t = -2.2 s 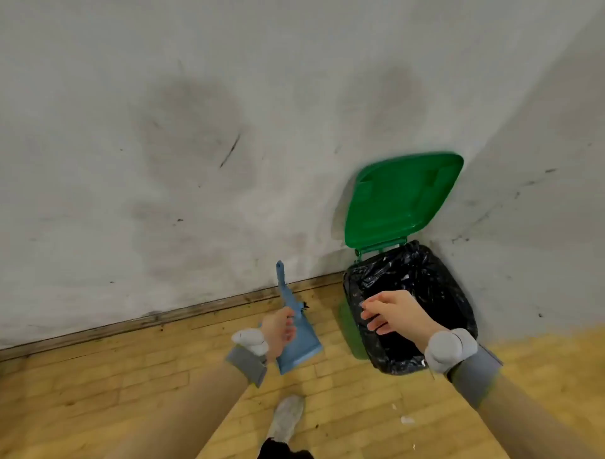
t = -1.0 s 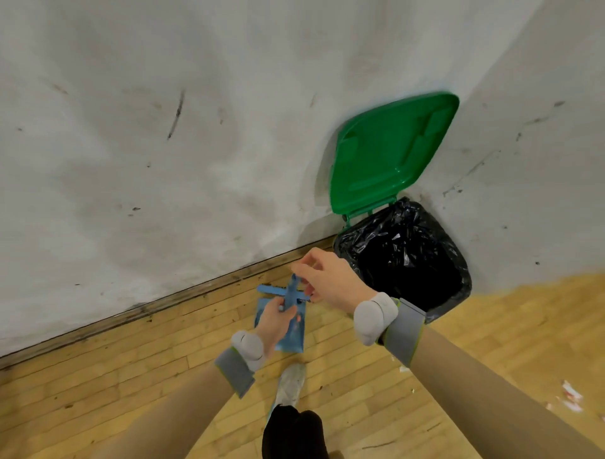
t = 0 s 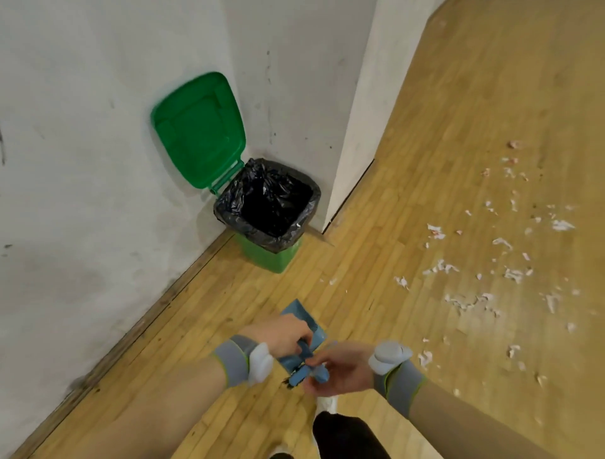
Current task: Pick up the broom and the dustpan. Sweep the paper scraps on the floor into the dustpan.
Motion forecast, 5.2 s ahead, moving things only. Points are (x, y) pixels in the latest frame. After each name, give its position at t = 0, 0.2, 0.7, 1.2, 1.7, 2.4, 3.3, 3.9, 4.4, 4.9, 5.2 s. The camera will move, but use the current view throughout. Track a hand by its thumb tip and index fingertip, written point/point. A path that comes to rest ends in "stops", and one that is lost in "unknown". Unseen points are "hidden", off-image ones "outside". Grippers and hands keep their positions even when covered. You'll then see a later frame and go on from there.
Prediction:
blue long-handled dustpan: (302, 326) (311, 358) (314, 431) outside outside outside (346, 327) (337, 294) (348, 317) (362, 345) (387, 363)
blue broom with metal handle: (307, 372) (318, 404) (313, 447) outside outside outside (389, 345) (350, 299) (387, 330) (433, 407) (462, 413)
left hand: (297, 346)/(301, 349) (317, 380)/(324, 374) (368, 446)/outside outside outside outside (362, 328)/(348, 341) (350, 304)/(343, 317) (355, 321)/(347, 334) (372, 362)/(361, 372) (394, 384)/(382, 394)
right hand: (306, 368)/(307, 369) (318, 425)/(315, 409) outside outside outside outside (431, 384)/(436, 388) (384, 302)/(386, 311) (425, 342)/(426, 347) (462, 429)/(468, 442) (493, 458)/outside

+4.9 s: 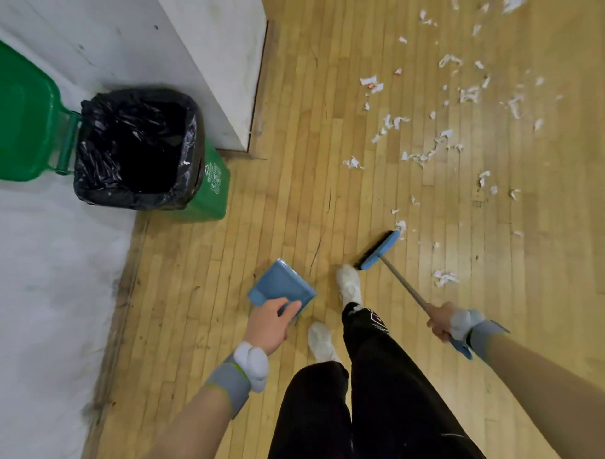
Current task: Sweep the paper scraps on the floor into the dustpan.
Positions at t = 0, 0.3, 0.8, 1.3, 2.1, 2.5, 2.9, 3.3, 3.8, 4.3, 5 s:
blue long-handled dustpan: (281, 289) (316, 295) (382, 301) (433, 317) (436, 288) (413, 291) (386, 289) (385, 288) (384, 289) (384, 289) (394, 262)
blue broom with metal handle: (406, 285) (445, 281) (451, 270) (513, 333) (516, 325) (511, 350) (503, 353) (457, 348) (409, 337) (411, 332) (498, 283)
pile of white paper scraps: (422, 254) (422, 254) (422, 254) (500, 292) (476, 286) (435, 298) (435, 298) (429, 298) (374, 285) (373, 288) (384, 271)
left hand: (298, 302)/(287, 321) (331, 313)/(319, 333) (385, 320)/(367, 335) (443, 343)/(419, 351) (431, 313)/(408, 317) (404, 308)/(385, 314) (354, 304)/(355, 282) (333, 291)/(358, 277) (343, 291)/(370, 272) (347, 291)/(373, 273) (382, 277)/(385, 263)
right hand: (429, 309)/(435, 323) (466, 323)/(467, 342) (468, 298)/(475, 310) (543, 383)/(539, 399) (533, 370)/(532, 368) (539, 412)/(535, 416) (515, 399)/(513, 413) (465, 395)/(462, 397) (422, 385)/(419, 388) (428, 373)/(421, 376) (531, 331)/(521, 334)

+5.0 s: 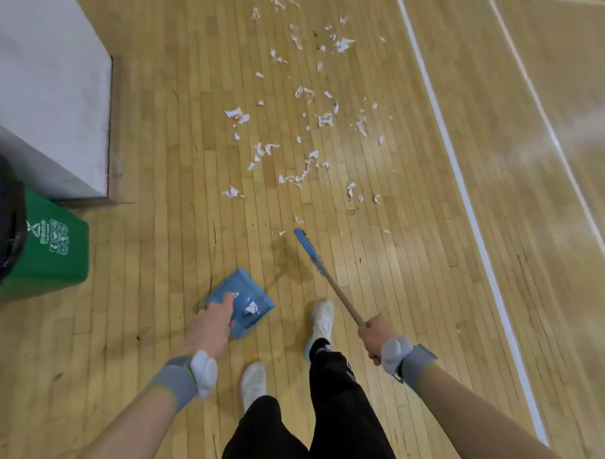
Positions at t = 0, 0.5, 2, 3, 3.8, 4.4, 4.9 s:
blue long-handled dustpan: (240, 301) (267, 245) (251, 211) (207, 205) (203, 162) (212, 152) (214, 152)
blue broom with metal handle: (340, 294) (348, 210) (335, 239) (257, 241) (275, 117) (268, 145) (269, 129)
pile of white paper scraps: (250, 307) (262, 255) (251, 227) (221, 220) (212, 179) (218, 168) (219, 166)
left hand: (229, 321)/(231, 304) (248, 277)/(250, 265) (215, 231)/(223, 224) (177, 229)/(189, 213) (188, 183)/(179, 174) (183, 188)/(184, 176) (185, 186)/(187, 176)
right hand: (368, 334)/(365, 337) (368, 234)/(369, 232) (358, 273)/(350, 275) (282, 267)/(284, 273) (302, 132)/(303, 138) (301, 148)/(297, 155) (295, 138)/(295, 144)

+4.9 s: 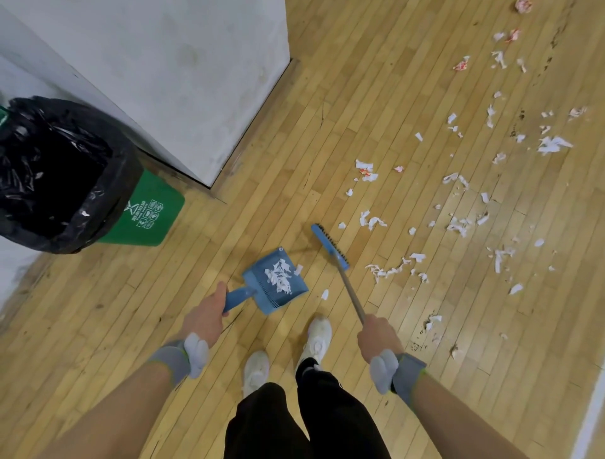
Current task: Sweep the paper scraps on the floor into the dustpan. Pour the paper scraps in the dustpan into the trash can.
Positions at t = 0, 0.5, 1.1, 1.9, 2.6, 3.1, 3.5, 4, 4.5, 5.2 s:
blue long-handled dustpan: (272, 282) (273, 287) (269, 303) (215, 341) outside outside outside outside outside outside
blue broom with metal handle: (349, 287) (333, 317) (360, 316) (322, 343) (164, 421) (71, 452) (60, 439) (70, 424) (94, 393) (78, 389)
pile of white paper scraps: (280, 275) (278, 284) (277, 295) (224, 324) outside outside outside outside outside hidden
left hand: (215, 314)/(225, 302) (241, 321)/(239, 313) (246, 349)/(249, 359) (189, 412)/(181, 426) outside outside outside outside outside outside
right hand: (368, 326)/(366, 327) (366, 357)/(364, 361) (383, 364)/(391, 377) (343, 376)/(343, 400) outside outside outside (138, 454)/outside (153, 426)/(134, 448) (138, 422)/(114, 441)

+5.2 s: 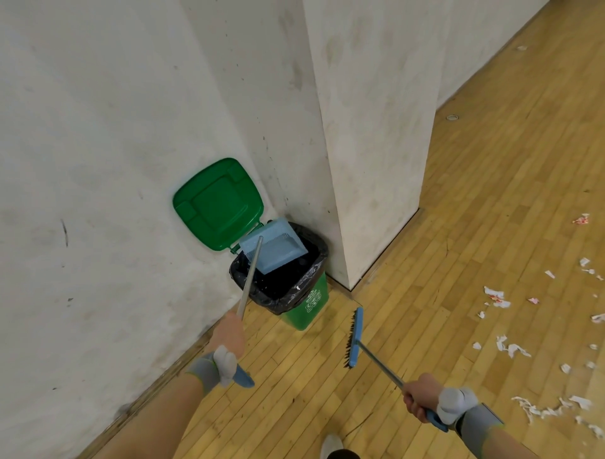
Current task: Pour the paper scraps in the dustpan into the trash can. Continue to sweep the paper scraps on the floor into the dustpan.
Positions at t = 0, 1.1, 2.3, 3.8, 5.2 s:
blue long-handled dustpan: (270, 248) (356, 359) outside (517, 458) (450, 398)
blue broom with metal handle: (381, 365) (415, 451) outside outside outside
left hand: (238, 327)/(235, 323) (309, 372)/(314, 369) outside outside (431, 394)/(412, 391)
right hand: (413, 402)/(413, 399) outside outside outside outside

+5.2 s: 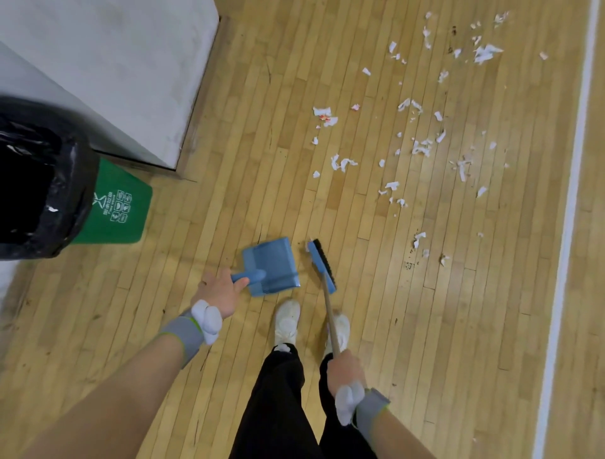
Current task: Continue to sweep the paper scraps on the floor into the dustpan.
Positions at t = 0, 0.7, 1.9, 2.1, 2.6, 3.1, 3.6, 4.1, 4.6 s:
blue long-handled dustpan: (268, 267) (261, 274) (402, 225) (404, 223) (409, 219) (400, 219) (398, 219) (405, 217) (408, 220)
blue broom with metal handle: (329, 310) (353, 314) (544, 288) (522, 283) (437, 273) (481, 241) (480, 244) (496, 250) (467, 258)
cluster of torn white paper scraps: hidden (259, 273) (495, 202) (497, 199) (507, 192) (490, 195) (484, 195) (498, 194) (505, 197)
left hand: (244, 276)/(229, 280) (244, 294)/(236, 305) (379, 232)/(362, 234) (381, 228)/(362, 229) (382, 220)/(362, 221) (378, 220)/(355, 220) (378, 221)/(359, 225) (384, 219)/(364, 223) (382, 219)/(362, 220)
right hand: (341, 366)/(341, 366) (382, 365)/(384, 375) (564, 330)/(561, 339) (538, 319)/(531, 328) (449, 316)/(439, 321) (503, 278)/(500, 287) (509, 280)/(502, 282) (524, 288)/(519, 295) (499, 297)/(491, 300)

